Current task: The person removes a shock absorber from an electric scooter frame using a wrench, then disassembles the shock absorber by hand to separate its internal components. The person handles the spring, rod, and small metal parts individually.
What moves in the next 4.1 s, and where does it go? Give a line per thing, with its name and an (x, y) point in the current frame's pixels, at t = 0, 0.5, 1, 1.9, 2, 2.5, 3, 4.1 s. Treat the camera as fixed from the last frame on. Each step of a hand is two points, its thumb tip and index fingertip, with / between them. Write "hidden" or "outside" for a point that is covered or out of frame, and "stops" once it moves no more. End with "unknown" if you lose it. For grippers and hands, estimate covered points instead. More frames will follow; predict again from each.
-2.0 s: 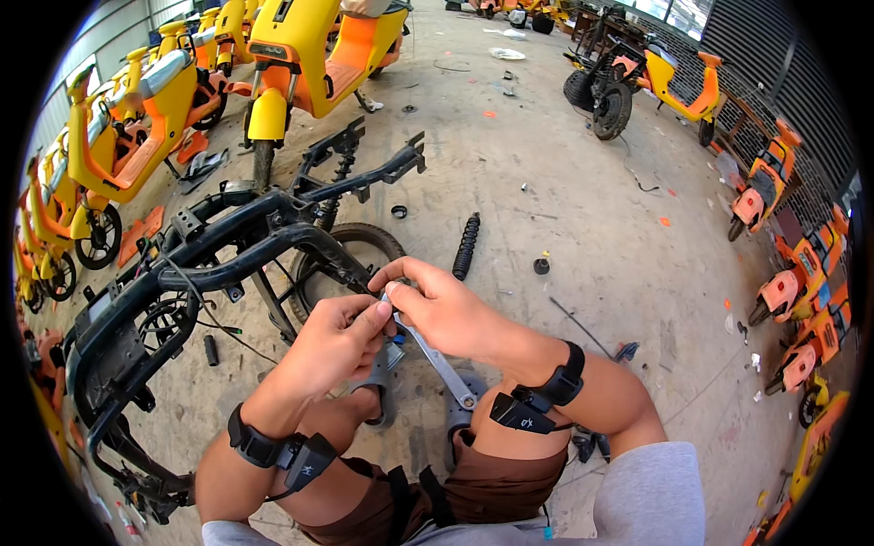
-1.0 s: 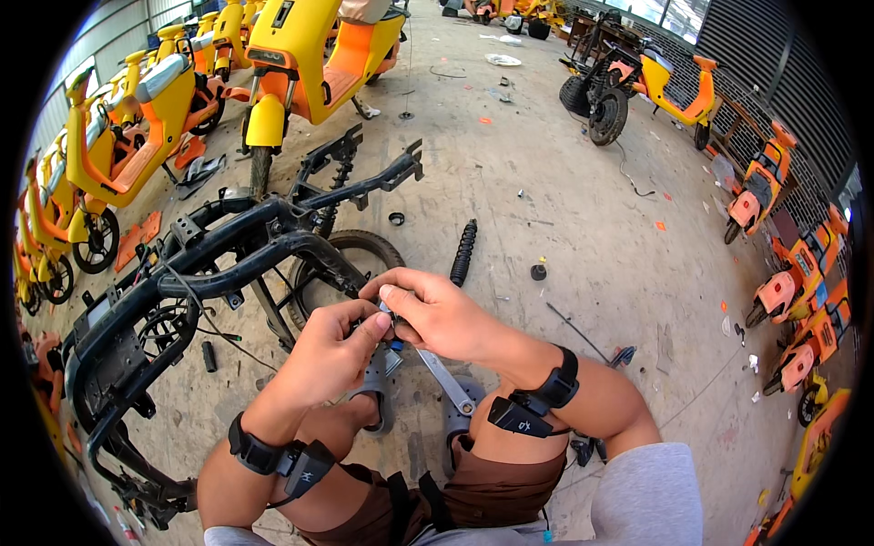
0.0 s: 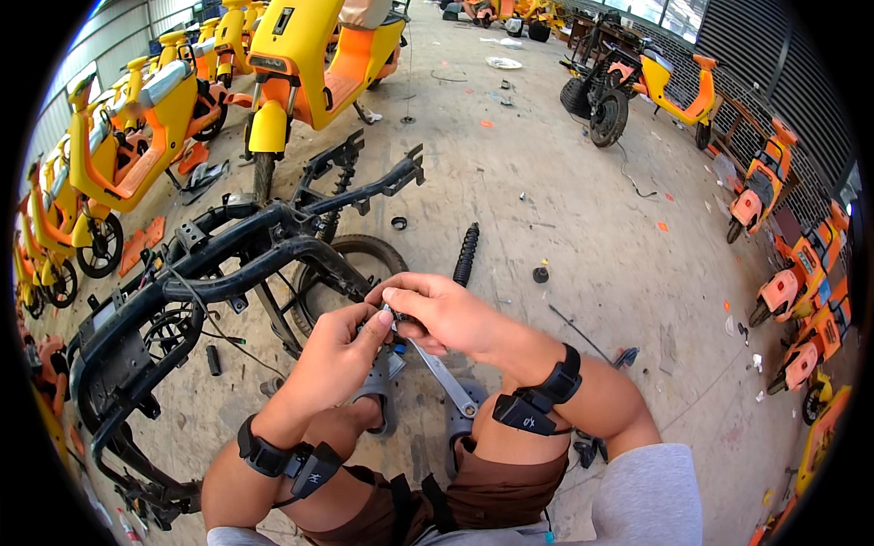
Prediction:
dark metal bolt: (389, 311) (379, 304) (372, 304) (369, 312) (372, 307) (370, 303) hidden hidden
left hand: (389, 315)/(392, 337) (374, 297)/(372, 335) (369, 297)/(366, 336) (361, 298)/(350, 336) (362, 298)/(349, 336) (363, 300)/(351, 342) (355, 289)/(331, 329) (322, 224)/(329, 269)
right hand: (391, 299)/(375, 302) (386, 293)/(380, 283) (382, 301)/(378, 298) (383, 307)/(370, 293) (383, 305)/(369, 290) (371, 288)/(383, 311) (376, 285)/(375, 268) (316, 179)/(336, 215)

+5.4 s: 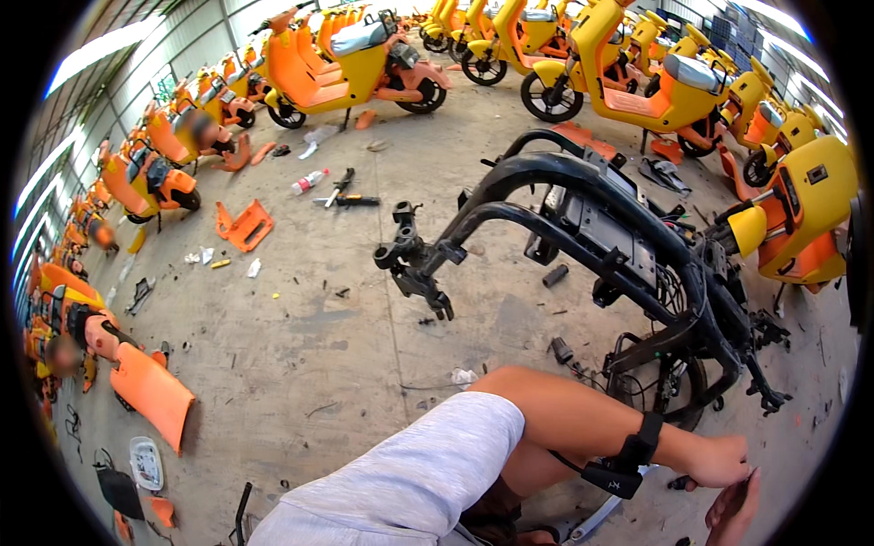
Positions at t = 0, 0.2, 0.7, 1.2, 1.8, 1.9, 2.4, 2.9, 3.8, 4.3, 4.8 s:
dark metal bolt: hidden hidden hidden (731, 531) (738, 514) (739, 511) (744, 500) (731, 510) (741, 467) stops
left hand: (743, 469)/(719, 488) (739, 469)/(718, 488) (729, 479)/(715, 487) (730, 519)/(712, 510) (742, 509)/(721, 523) (741, 529)/(720, 532) (762, 485)/(732, 497) (739, 508)/(714, 506) (733, 478)/(711, 481) (736, 459)/(715, 465) (740, 457)/(720, 473)
right hand: (761, 467)/(736, 490) (754, 464)/(734, 491) (742, 482)/(722, 486) (726, 532)/(737, 519) (754, 503)/(746, 502) (749, 530)/(759, 521) (770, 488)/(758, 499) (720, 532)/(750, 513) (747, 481)/(760, 453) (754, 464)/(741, 449) (759, 465)/(745, 455)

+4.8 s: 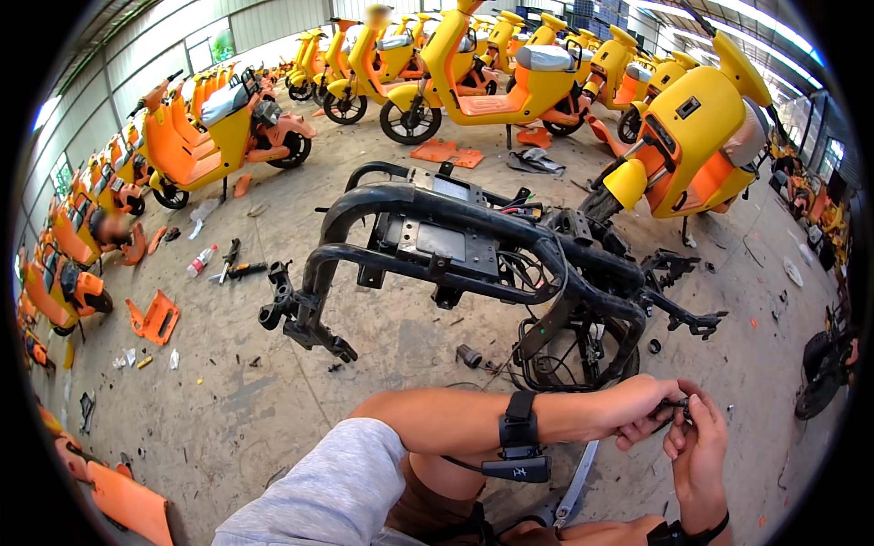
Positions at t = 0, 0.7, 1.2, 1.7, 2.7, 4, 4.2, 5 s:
dark metal bolt: (676, 404) (724, 313) (733, 289) (739, 271) (658, 402) (660, 397) (657, 397) (653, 398)
left hand: (674, 395)/(656, 417) (672, 373)/(659, 391) (690, 439)/(673, 440) (698, 439)/(679, 439) (657, 399)/(642, 430) (661, 377)/(631, 394) (661, 379)/(631, 396) (657, 380)/(633, 406)
right hand: (705, 392)/(683, 389) (743, 303)/(726, 303) (712, 256)/(705, 268) (749, 262)/(738, 265) (674, 396)/(666, 389) (683, 404)/(666, 397) (678, 401)/(659, 395) (669, 402)/(655, 394)

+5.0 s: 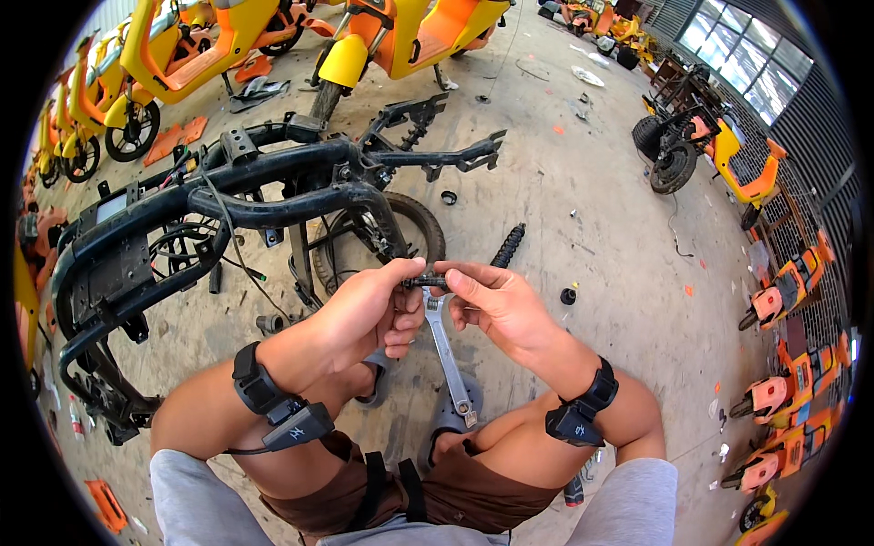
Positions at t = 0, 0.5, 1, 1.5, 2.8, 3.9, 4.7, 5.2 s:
dark metal bolt: (429, 281) (432, 286) (443, 280) (436, 281) (462, 274) (446, 272) (444, 272) (440, 275)
left hand: (418, 260)/(403, 307) (421, 265)/(411, 313) (427, 263)/(421, 312) (419, 255)/(418, 312) (420, 266)/(441, 294) (427, 287)/(422, 290) (418, 272)/(416, 269) (415, 272)/(418, 276)
right hand: (454, 275)/(436, 270) (451, 286)/(441, 274) (464, 266)/(447, 269) (463, 271)/(446, 266) (473, 257)/(451, 262) (474, 259)/(454, 255) (475, 257)/(455, 260) (469, 260)/(448, 264)

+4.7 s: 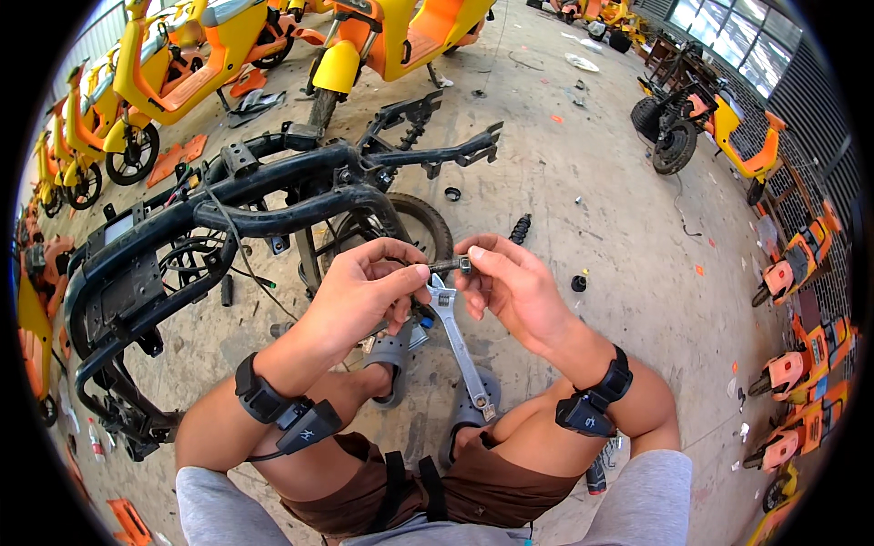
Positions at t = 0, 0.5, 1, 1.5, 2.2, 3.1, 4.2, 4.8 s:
dark metal bolt: (449, 265) (446, 269) (441, 280) (439, 287) (452, 279) (464, 280) (453, 278) (449, 276)
left hand: (424, 267)/(422, 265) (421, 267)/(424, 271) (416, 266)/(426, 290) (418, 269)/(423, 299) (431, 276)/(435, 296) (447, 285)/(449, 300) (440, 280)/(437, 290) (433, 273)/(435, 287)
right hand: (479, 248)/(460, 253) (473, 251)/(454, 256) (472, 258)/(439, 269) (468, 267)/(432, 278) (475, 255)/(438, 272) (480, 250)/(452, 279) (468, 253)/(446, 267) (467, 269)/(453, 264)

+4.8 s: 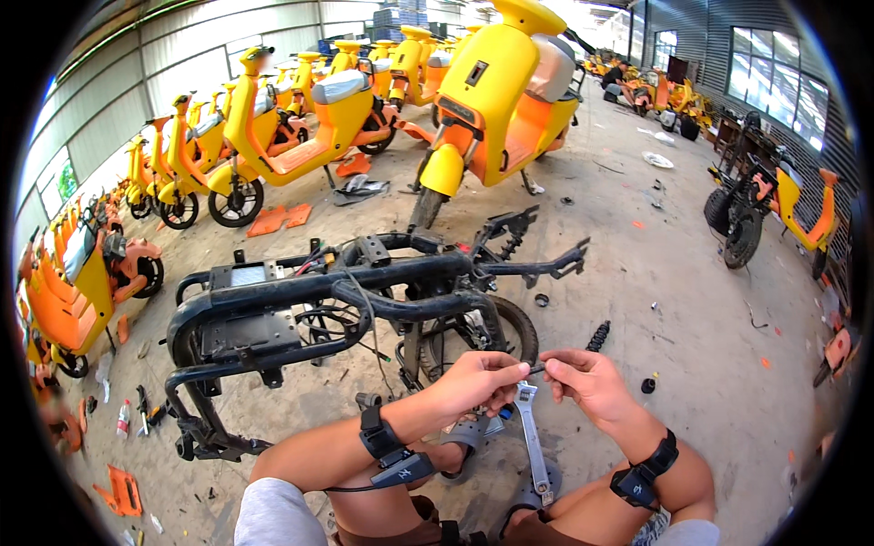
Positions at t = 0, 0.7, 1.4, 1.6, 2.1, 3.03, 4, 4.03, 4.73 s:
dark metal bolt: (537, 369) (527, 370) (527, 370) (528, 370) (529, 370) (525, 372) (519, 375) (519, 375) (518, 383)
left hand: (525, 365)/(524, 377) (517, 365)/(518, 383) (516, 366)/(519, 386) (517, 364)/(519, 385) (517, 365)/(519, 384) (516, 365)/(519, 386) (510, 362)/(514, 387) (512, 362)/(515, 386) (516, 380)/(513, 389)
right hand: (552, 363)/(540, 360) (541, 371)/(529, 357) (540, 372)/(528, 360) (540, 373)/(528, 360) (539, 375)/(529, 362) (535, 374)/(530, 364) (531, 378)/(524, 365) (531, 377)/(524, 364) (525, 377)/(516, 373)

